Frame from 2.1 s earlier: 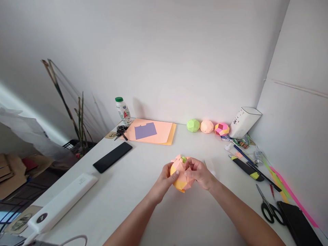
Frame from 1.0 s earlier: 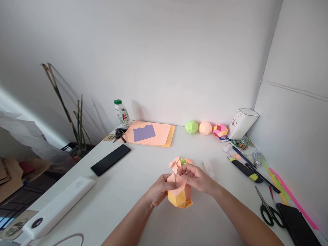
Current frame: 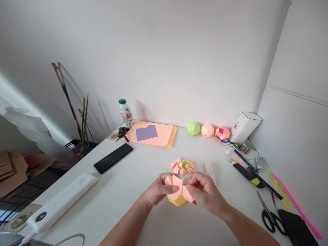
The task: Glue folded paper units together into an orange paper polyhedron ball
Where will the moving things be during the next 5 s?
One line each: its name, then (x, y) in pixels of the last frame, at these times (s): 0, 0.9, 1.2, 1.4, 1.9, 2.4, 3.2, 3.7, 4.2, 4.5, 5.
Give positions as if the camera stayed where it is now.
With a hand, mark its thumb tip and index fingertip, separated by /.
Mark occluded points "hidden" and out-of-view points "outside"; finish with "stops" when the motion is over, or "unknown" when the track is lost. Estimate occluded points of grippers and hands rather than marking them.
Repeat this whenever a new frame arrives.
peach and orange paper polyhedron ball: (179, 191) (179, 197) (179, 198) (178, 194) (179, 197) (179, 197) (180, 186) (181, 197) (182, 200) stops
left hand: (178, 189)/(177, 190) (178, 194)/(177, 194) (177, 194)/(180, 194) (175, 190)/(176, 190) (178, 190)/(177, 192) (180, 189)/(177, 193) (175, 169)/(184, 172) (181, 186)/(184, 188) (183, 188)/(185, 190) stops
right hand: (187, 186)/(195, 191) (185, 190)/(191, 193) (186, 188)/(185, 190) (186, 186)/(187, 189) (185, 190)/(190, 192) (184, 191)/(188, 193) (184, 175)/(187, 181) (186, 186)/(181, 187) (185, 189)/(183, 190) stops

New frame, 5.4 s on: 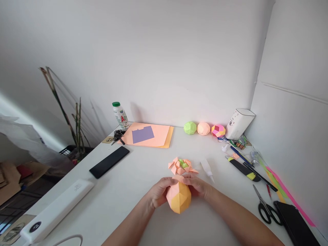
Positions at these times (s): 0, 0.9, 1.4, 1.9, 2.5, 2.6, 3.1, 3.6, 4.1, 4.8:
peach and orange paper polyhedron ball: (179, 196) (177, 201) (177, 187) (169, 172) (170, 188) (173, 190) (174, 192) (178, 185) (181, 181) (174, 180)
left hand: (178, 181)/(182, 183) (177, 187)/(179, 188) (171, 175)/(178, 175) (160, 162)/(165, 161) (161, 168)/(166, 183) (166, 172)/(167, 189) (176, 187)/(168, 194) (162, 164)/(168, 163) (172, 168)/(183, 171) (166, 162)/(181, 166)
right hand: (182, 181)/(177, 186) (181, 189)/(176, 189) (183, 169)/(176, 173) (183, 168)/(176, 178) (182, 170)/(178, 186) (182, 170)/(173, 184) (180, 184)/(175, 186) (178, 179)/(175, 177) (183, 172)/(181, 168) (187, 173)/(180, 164)

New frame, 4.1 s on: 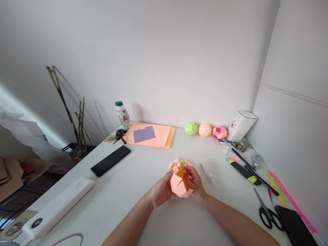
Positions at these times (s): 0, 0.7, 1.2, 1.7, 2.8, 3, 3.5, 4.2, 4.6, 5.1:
peach and orange paper polyhedron ball: (181, 182) (174, 181) (170, 179) (169, 179) (169, 177) (170, 177) (173, 174) (181, 175) (180, 176) (179, 189)
left hand: (173, 169)/(184, 172) (167, 163)/(181, 167) (164, 163)/(178, 169) (162, 163)/(178, 169) (161, 164)/(181, 171) (161, 164)/(180, 169) (163, 164)/(176, 167) (174, 174)/(175, 166) (179, 181)/(180, 183) (177, 177)/(173, 185)
right hand: (184, 173)/(182, 169) (188, 174)/(181, 165) (190, 172)/(182, 164) (191, 171)/(183, 166) (185, 184)/(196, 187) (185, 184)/(196, 186) (187, 184)/(192, 188) (187, 182)/(182, 184) (187, 177)/(183, 175) (202, 163)/(206, 162)

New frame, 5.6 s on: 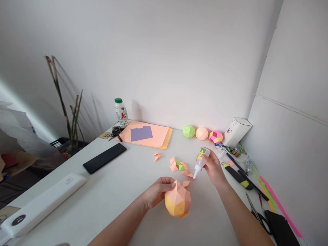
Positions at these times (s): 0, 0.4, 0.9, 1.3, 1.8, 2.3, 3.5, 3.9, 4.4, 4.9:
peach and orange paper polyhedron ball: (178, 200) (178, 202) (178, 205) (178, 205) stops
small clear glue bottle: (201, 161) (190, 170) (190, 173) (190, 175) (190, 177) (190, 176) (190, 174) (189, 175) (190, 173) (192, 168)
right hand: (202, 154)/(200, 151) (192, 171)/(192, 162) (189, 179)/(190, 166) (188, 184)/(190, 169) (187, 185)/(190, 172) (187, 184)/(191, 171) (189, 180)/(191, 168) (187, 182)/(190, 170) (188, 179)/(191, 168) (195, 161)/(193, 164)

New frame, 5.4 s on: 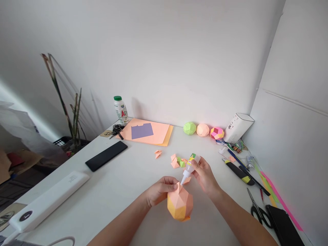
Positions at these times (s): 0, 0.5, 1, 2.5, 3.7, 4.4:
peach and orange paper polyhedron ball: (180, 203) (180, 201) (180, 201) (178, 196) stops
small clear glue bottle: (190, 167) (192, 167) (194, 165) (203, 168) stops
left hand: (178, 187)/(179, 190) (178, 184)/(177, 189) (177, 184)/(177, 188) (175, 182)/(174, 185) stops
right hand: (193, 160)/(192, 162) (193, 165)/(192, 158) (196, 160)/(194, 156) (181, 180)/(184, 190) (181, 180)/(185, 180) (181, 180)/(181, 179)

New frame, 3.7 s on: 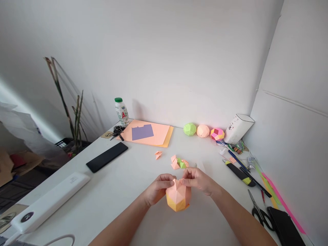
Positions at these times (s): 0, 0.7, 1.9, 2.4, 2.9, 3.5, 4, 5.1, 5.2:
peach and orange paper polyhedron ball: (178, 195) (179, 196) (180, 197) (181, 196) (179, 200) (181, 201) (180, 204) (179, 190) (179, 189)
left hand: (174, 184)/(173, 187) (174, 183)/(175, 186) (177, 187)/(176, 191) (178, 186)/(177, 191) (178, 184)/(177, 192) (180, 196)/(182, 198) (180, 191)/(173, 200) (179, 184)/(174, 189) (178, 184)/(174, 188)
right hand: (181, 181)/(185, 181) (181, 182)/(180, 181) (180, 183)/(180, 183) (179, 182)/(180, 182) (180, 182)/(177, 182) (180, 185)/(177, 185) (179, 186)/(177, 186) (181, 178)/(181, 179) (181, 178)/(180, 178)

